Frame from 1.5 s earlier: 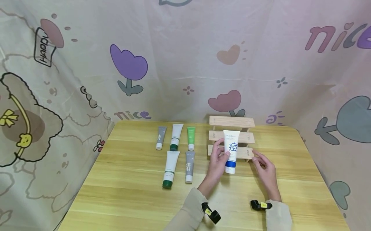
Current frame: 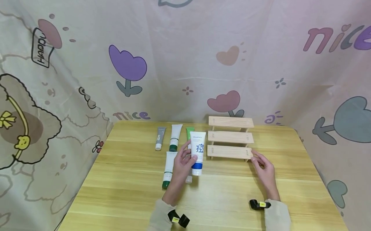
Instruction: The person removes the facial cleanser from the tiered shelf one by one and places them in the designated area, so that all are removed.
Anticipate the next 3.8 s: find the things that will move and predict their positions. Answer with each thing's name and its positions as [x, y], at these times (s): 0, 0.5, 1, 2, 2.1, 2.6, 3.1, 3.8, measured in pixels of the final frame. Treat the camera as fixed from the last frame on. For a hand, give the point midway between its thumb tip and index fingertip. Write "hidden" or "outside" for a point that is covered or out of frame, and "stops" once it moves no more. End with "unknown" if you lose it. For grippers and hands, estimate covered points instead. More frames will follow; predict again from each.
white and blue facial cleanser tube: [198, 153] [179, 153] [164, 155] [153, 166] stops
left hand: [190, 149] [171, 150] [154, 152] [145, 162] stops

